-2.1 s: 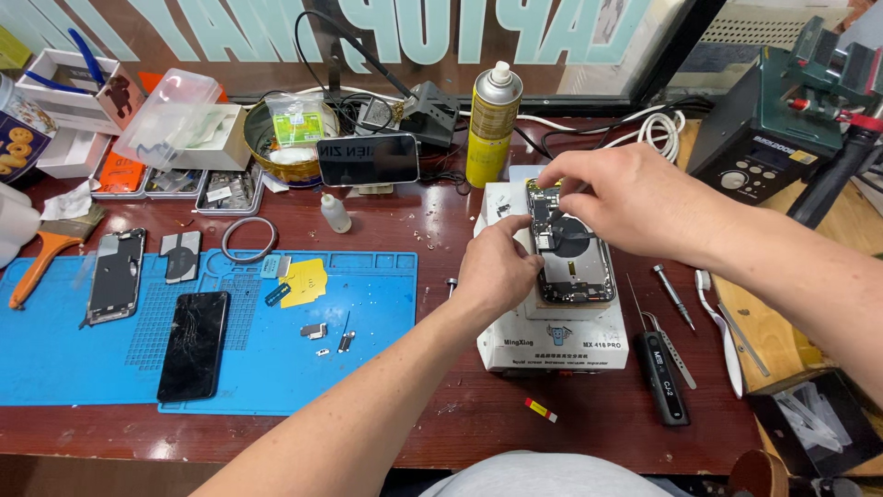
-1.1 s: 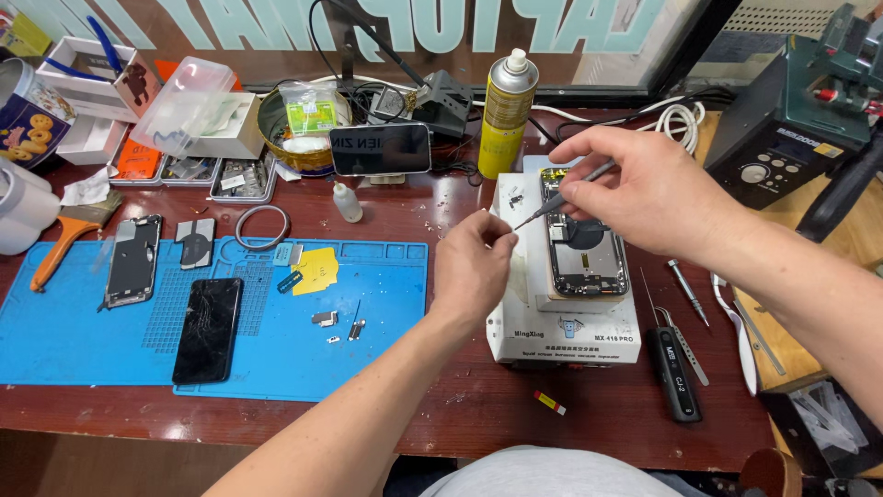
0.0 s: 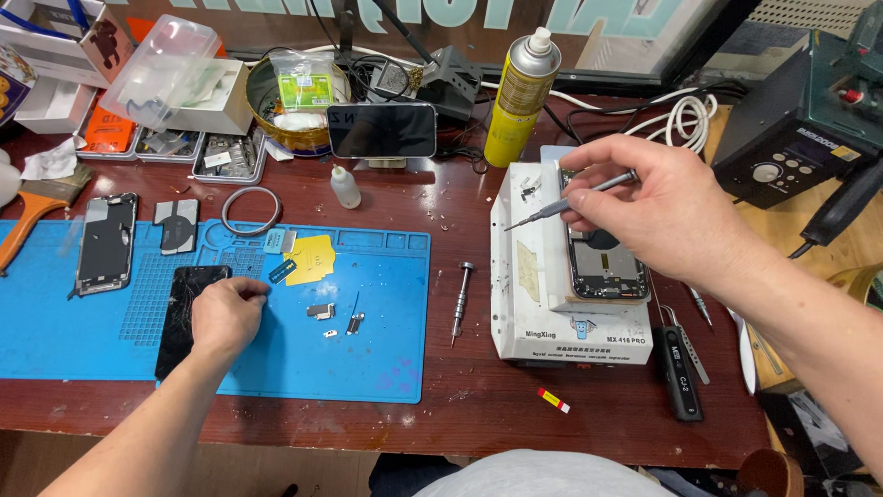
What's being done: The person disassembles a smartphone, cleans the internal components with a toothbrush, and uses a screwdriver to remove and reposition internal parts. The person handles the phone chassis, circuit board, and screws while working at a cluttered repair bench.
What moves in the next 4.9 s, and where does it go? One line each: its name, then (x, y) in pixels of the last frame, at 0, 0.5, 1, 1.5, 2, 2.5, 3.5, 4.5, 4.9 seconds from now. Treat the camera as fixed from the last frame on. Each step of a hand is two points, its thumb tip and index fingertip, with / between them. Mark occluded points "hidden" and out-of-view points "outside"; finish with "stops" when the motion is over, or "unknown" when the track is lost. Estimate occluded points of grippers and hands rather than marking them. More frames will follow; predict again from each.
gray precision screwdriver: (568, 203) (605, 168) (746, 129) (786, 220) (722, 277) (718, 313) stops
curved metal tweezers: (690, 348) (690, 348) (690, 348) (690, 348) (690, 348) (690, 348) hidden (614, 240) (611, 237)
left hand: (262, 298)/(264, 288) (251, 283)/(251, 272) (434, 188)/(434, 178) (536, 215)/(537, 203) (560, 254)/(559, 220) (560, 254)/(549, 207) (567, 256)/(555, 220) stops
right hand: (575, 197)/(562, 171) (611, 156)/(621, 102) (725, 119)/(714, 115) (736, 181)/(716, 174) (688, 266)/(685, 259) (701, 304)/(698, 292) (706, 296)/(712, 290) (619, 254)/(616, 233) (617, 249)/(607, 236)

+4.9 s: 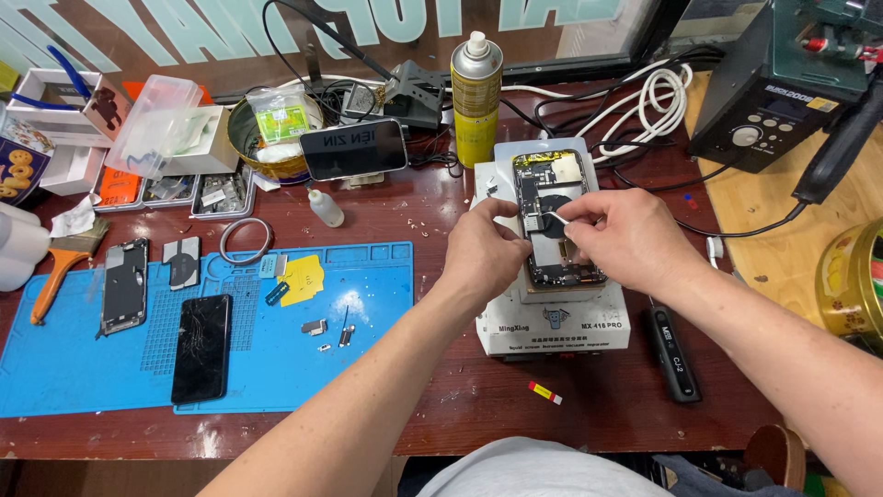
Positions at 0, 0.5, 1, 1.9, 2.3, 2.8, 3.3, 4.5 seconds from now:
curved metal tweezers: (563, 220) (563, 217) (560, 223) (557, 212) (604, 204) (527, 222) (473, 200) (439, 303)
left hand: (524, 246)/(514, 211) (526, 247)/(514, 214) (526, 246)/(515, 214) (526, 246)/(512, 213) (512, 246)/(508, 239) (535, 227)/(538, 233) (466, 218)/(464, 220) (435, 327)/(431, 313)
right hand: (569, 231)/(562, 219) (570, 227)/(559, 220) (565, 235)/(556, 215) (562, 219)/(548, 215) (584, 211)/(596, 207) (524, 188)/(521, 186) (556, 88)/(550, 116) (632, 210)/(621, 208)

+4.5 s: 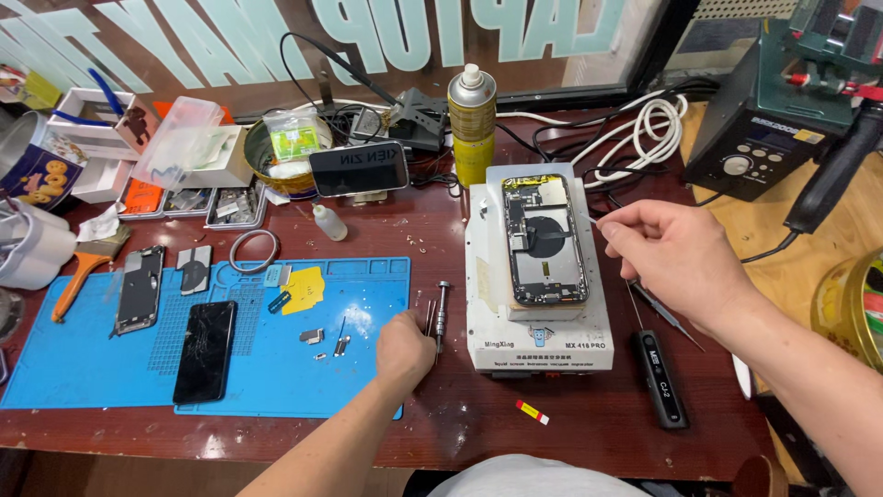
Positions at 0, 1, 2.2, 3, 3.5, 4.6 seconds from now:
opened smartphone chassis: (544, 240) (544, 240) (544, 238) (577, 188) (533, 173) outside
curved metal tweezers: (429, 319) (431, 320) hidden (431, 300) hidden hidden
left hand: (426, 343)/(423, 329) (427, 343)/(421, 333) (512, 258)/(522, 264) (575, 209)/(574, 195) (499, 161)/(534, 169) outside/(5, 295)
right hand: (607, 233)/(599, 232) (574, 254)/(568, 252) (586, 243)/(584, 248) (614, 211)/(598, 210) (580, 179)/(567, 175) (98, 276)/(109, 272)

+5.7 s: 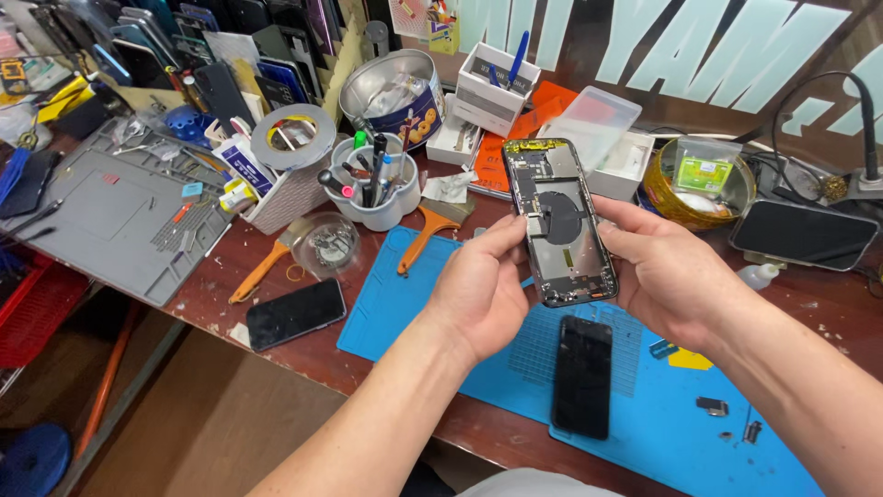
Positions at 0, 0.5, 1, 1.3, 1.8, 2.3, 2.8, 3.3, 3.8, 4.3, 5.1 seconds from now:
opened smartphone chassis: (559, 222) (484, 196) (488, 200) (502, 208) (499, 226) (506, 226) (504, 227) (515, 206) (475, 203) (487, 217) (517, 192)
flat gray metal tool: hidden hidden hidden hidden hidden (394, 190) (401, 179) (366, 117) (461, 208) (418, 187) (354, 156)
left hand: (520, 217)/(546, 205) (463, 195)/(486, 189) (471, 194)/(495, 195) (400, 204)/(400, 202) (387, 204)/(386, 199) (386, 203)/(382, 196) (405, 199)/(397, 200) (370, 125)/(364, 129) (457, 201)/(461, 202) (466, 203)/(486, 231) (377, 174)/(375, 178)
right hand: (602, 225)/(574, 202) (460, 228)/(488, 195) (461, 235)/(487, 198) (473, 231)/(490, 212) (473, 245)/(502, 225) (480, 243)/(495, 230) (480, 245)/(487, 233) (501, 222)/(502, 212) (473, 217)/(456, 218) (469, 231)/(464, 231) (507, 204)/(500, 211)

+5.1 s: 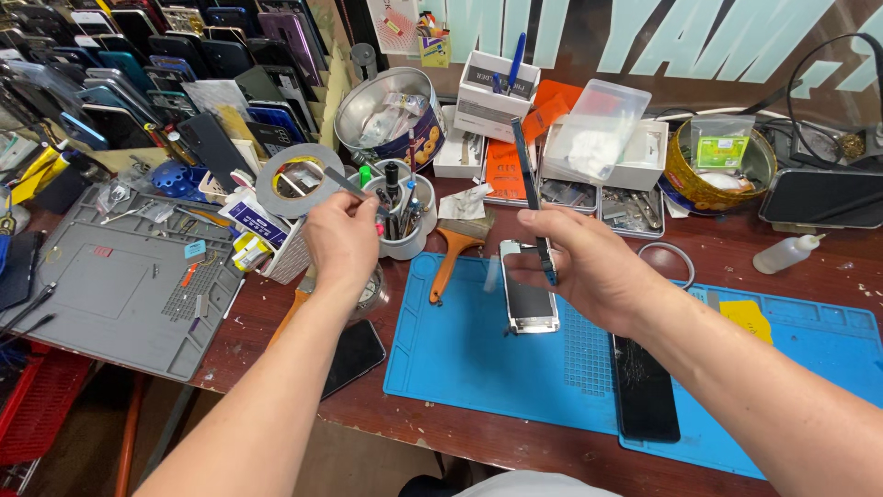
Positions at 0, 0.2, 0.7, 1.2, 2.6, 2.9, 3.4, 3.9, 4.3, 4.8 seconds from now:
opened smartphone chassis: (534, 200) (533, 209) (402, 178) (220, 168) (471, 174) (541, 198) (542, 217) (361, 172) (279, 175) (266, 172)
flat gray metal tool: (348, 185) (367, 208) hidden hidden hidden hidden hidden hidden hidden hidden
small SIM eject pin: hidden hidden hidden (156, 234) (443, 200) (491, 211) (444, 251) (281, 267) (200, 274) hidden
left hand: (375, 200)/(373, 203) (382, 219)/(375, 218) (304, 195)/(305, 193) (147, 246)/(148, 237) (431, 196)/(437, 193) (477, 204)/(479, 203) (438, 240)/(434, 238) (233, 223)/(235, 215) (205, 245)/(208, 240) (208, 238)/(218, 238)
right hand: (528, 214)/(517, 221) (526, 222)/(520, 229) (399, 201)/(393, 209) (205, 184)/(227, 186) (439, 219)/(467, 175) (511, 233)/(519, 204) (531, 242)/(525, 233) (345, 207)/(363, 182) (250, 199)/(293, 176) (236, 196)/(277, 178)

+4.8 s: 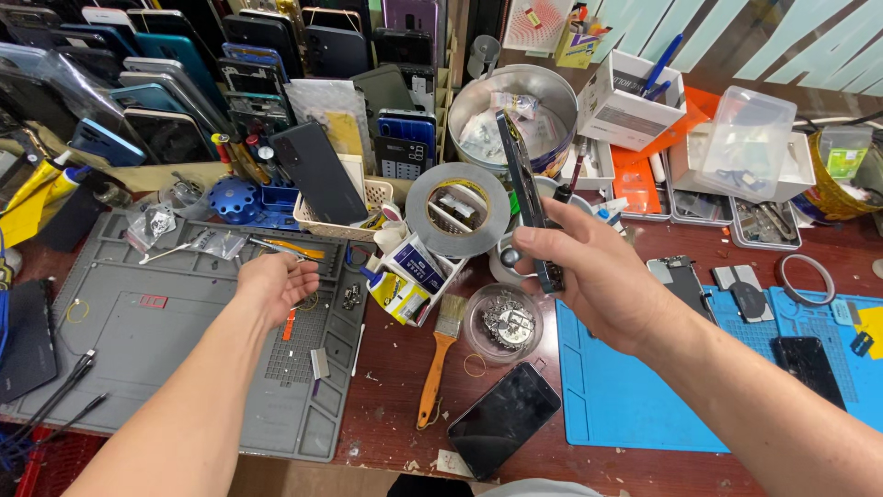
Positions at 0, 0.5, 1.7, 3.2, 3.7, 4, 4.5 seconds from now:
opened smartphone chassis: (530, 202) (519, 203) (850, 236) outside outside outside outside
left hand: (294, 260)/(302, 259) (314, 267)/(313, 259) (735, 239)/(729, 214) outside outside outside outside
right hand: (523, 234)/(508, 205) (513, 233)/(499, 209) (873, 274)/(789, 232) outside outside outside outside

